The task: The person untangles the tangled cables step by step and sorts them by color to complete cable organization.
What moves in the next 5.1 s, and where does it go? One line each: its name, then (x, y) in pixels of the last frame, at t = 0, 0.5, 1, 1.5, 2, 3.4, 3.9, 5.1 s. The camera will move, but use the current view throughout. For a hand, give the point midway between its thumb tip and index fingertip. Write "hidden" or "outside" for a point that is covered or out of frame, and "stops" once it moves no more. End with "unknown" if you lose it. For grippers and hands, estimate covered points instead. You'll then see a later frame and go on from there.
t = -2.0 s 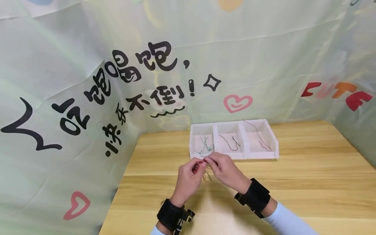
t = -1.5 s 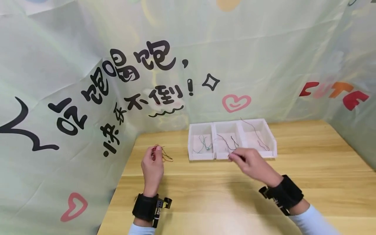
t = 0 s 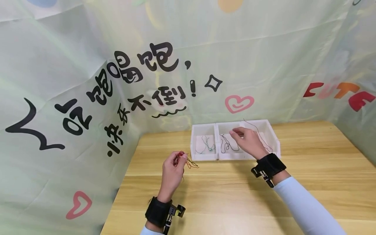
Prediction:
tangled bundle of colored wires: (186, 159) (191, 165) (201, 165) (205, 167) (206, 166) (185, 163) (188, 164) (197, 165)
thin black wire: hidden hidden hidden hidden hidden (230, 132) (238, 126) hidden
left hand: (189, 156) (191, 161) (204, 162) (206, 162) (208, 161) (188, 158) (190, 158) (199, 160)
right hand: (234, 132) (224, 141) (219, 148) (211, 167) (210, 170) (247, 141) (249, 135) (225, 144)

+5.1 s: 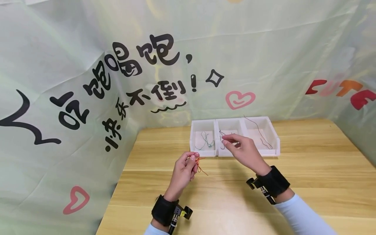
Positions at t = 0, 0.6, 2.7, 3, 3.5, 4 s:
tangled bundle of colored wires: (197, 163) (203, 165) (190, 162) (178, 156) (180, 160) (190, 162)
thin red wire: hidden hidden (207, 161) (239, 140) (259, 132) (260, 131)
left hand: (199, 157) (206, 155) (193, 155) (179, 152) (184, 155) (195, 157)
right hand: (226, 141) (215, 150) (219, 165) (244, 143) (261, 128) (264, 124)

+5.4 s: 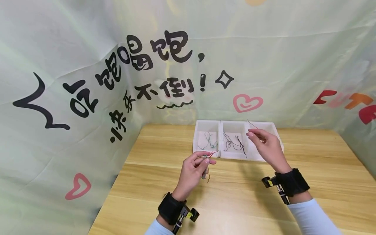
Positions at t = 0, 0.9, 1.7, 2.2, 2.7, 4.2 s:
thin red wire: (211, 156) (214, 154) (214, 156) (234, 149) (243, 151) (260, 143)
right hand: (253, 133) (228, 147) (220, 158) (241, 144) (244, 141) (266, 134)

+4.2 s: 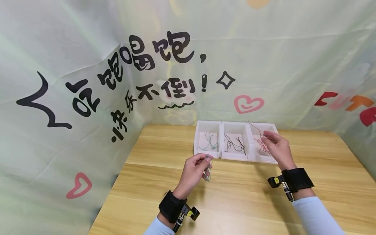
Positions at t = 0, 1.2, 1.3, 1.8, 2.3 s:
tangled bundle of colored wires: (208, 169) (212, 167) (212, 167) (214, 167) (212, 159)
left hand: (215, 160) (218, 159) (218, 159) (218, 157) (211, 153)
right hand: (267, 135) (224, 157) (222, 159) (217, 165) (216, 163)

